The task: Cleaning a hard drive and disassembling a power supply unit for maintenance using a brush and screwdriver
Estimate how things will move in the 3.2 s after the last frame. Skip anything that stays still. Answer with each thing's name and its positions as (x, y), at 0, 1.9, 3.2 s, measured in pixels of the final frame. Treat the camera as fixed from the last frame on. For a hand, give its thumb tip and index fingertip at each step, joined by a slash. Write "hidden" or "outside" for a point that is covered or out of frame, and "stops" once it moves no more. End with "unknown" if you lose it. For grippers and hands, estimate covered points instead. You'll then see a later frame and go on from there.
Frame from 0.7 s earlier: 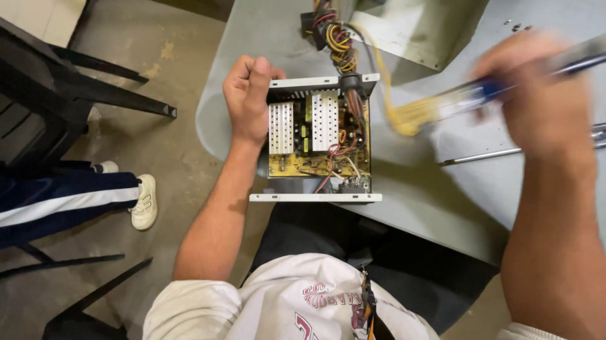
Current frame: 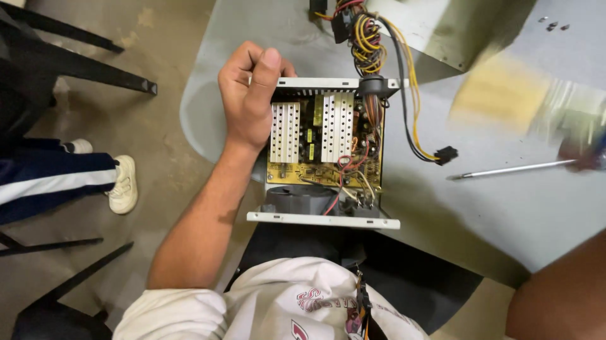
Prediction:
open power supply unit with cables: (325, 151) (318, 147) (309, 164)
left hand: (274, 53)/(269, 82) (284, 64)/(286, 91) (278, 72)/(264, 102)

